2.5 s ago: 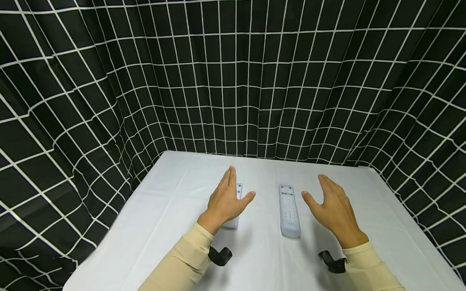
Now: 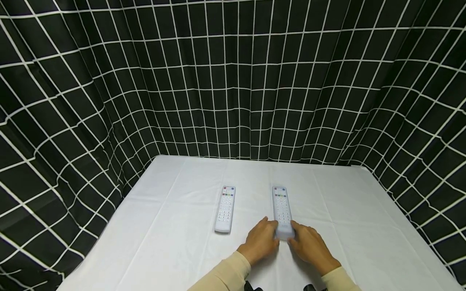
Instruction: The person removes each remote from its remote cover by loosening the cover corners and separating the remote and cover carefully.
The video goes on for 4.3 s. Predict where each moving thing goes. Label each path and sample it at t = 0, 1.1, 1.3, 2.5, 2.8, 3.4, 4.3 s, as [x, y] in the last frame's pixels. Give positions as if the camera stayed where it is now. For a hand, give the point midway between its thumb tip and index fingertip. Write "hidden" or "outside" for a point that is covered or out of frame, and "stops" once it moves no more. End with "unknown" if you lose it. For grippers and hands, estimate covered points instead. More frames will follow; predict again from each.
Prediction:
white remote control: [282, 213] [286, 209] [288, 211] [290, 212] [290, 212] [290, 221] [290, 221]
translucent silicone remote cover: [282, 213] [286, 209] [288, 211] [290, 212] [290, 212] [290, 221] [290, 221]
left hand: [282, 233] [285, 215] [287, 213] [290, 209] [290, 208] [289, 211] [287, 211]
right hand: [296, 231] [299, 217] [301, 216] [303, 208] stops

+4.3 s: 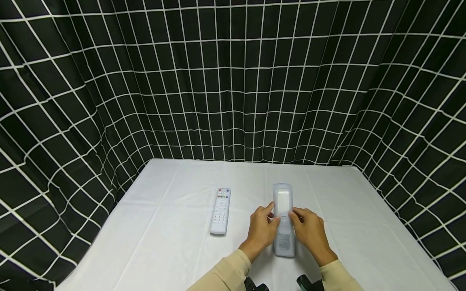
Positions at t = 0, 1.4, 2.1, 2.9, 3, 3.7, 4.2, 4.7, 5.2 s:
white remote control: [284, 221] [281, 234] [281, 236] [282, 235] [282, 234] [284, 229] [284, 224] [283, 214] [281, 211]
translucent silicone remote cover: [284, 221] [281, 234] [281, 236] [282, 235] [282, 234] [284, 229] [284, 224] [283, 214] [281, 211]
left hand: [281, 211] [279, 234] [278, 228] [279, 221] [279, 219] [281, 206] [282, 200] [283, 195] [281, 194]
right hand: [296, 211] [292, 225] [292, 224] [292, 217] [293, 215] [294, 204] [295, 196] [296, 193] [296, 193]

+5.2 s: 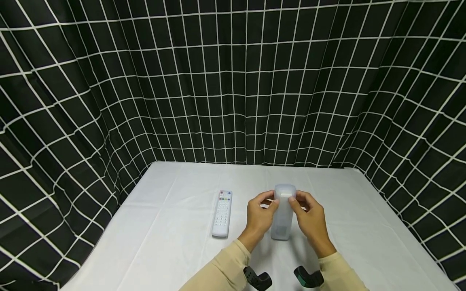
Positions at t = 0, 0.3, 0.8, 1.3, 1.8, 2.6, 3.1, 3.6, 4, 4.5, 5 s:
left hand: [283, 196] [284, 196] [287, 196] [289, 197] [289, 198] [286, 197] [283, 198] [281, 201] [280, 203] [278, 209] [277, 215]

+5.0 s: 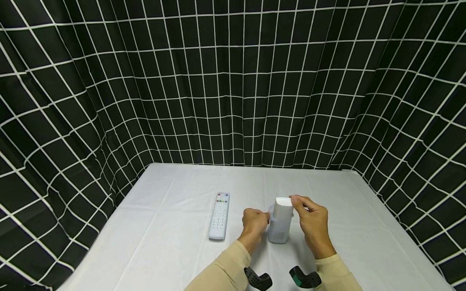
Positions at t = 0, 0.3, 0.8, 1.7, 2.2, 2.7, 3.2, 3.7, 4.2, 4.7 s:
translucent silicone remote cover: [280, 224] [280, 225] [279, 228] [284, 228] [284, 225] [285, 224] [289, 227] [287, 231] [288, 231] [292, 231]
left hand: [274, 217] [274, 220] [272, 224] [282, 216] [290, 217] [291, 216] [292, 216] [293, 215] [293, 219] [290, 218]

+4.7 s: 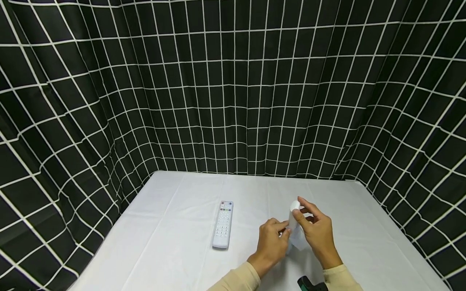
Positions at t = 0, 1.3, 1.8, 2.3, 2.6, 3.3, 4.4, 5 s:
translucent silicone remote cover: [296, 238] [294, 241] [294, 241] [294, 241] [294, 241] [292, 241] [289, 231] [280, 219]
left hand: [294, 226] [292, 242] [292, 238] [291, 226] [293, 224] [295, 231] [288, 226] [286, 221]
right hand: [301, 205] [301, 205] [303, 206] [305, 205] [308, 206] [310, 207] [308, 213] [307, 216]

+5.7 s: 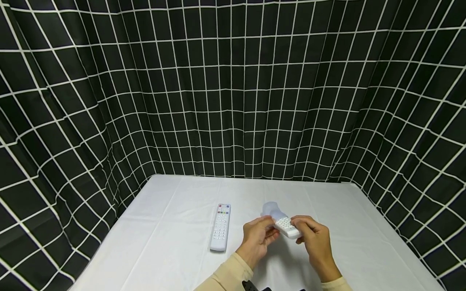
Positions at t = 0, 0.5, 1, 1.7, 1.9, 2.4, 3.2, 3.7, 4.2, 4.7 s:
white remote control: [284, 225] [285, 227] [288, 230] [286, 228] [286, 227] [282, 228] [281, 233] [282, 236] [284, 240] [287, 241]
left hand: [279, 219] [282, 220] [283, 221] [283, 222] [283, 222] [274, 215] [266, 206] [264, 204] [264, 202] [266, 200]
right hand: [299, 221] [297, 224] [295, 222] [297, 221] [295, 222] [291, 224] [289, 231] [289, 234] [291, 238] [294, 239]

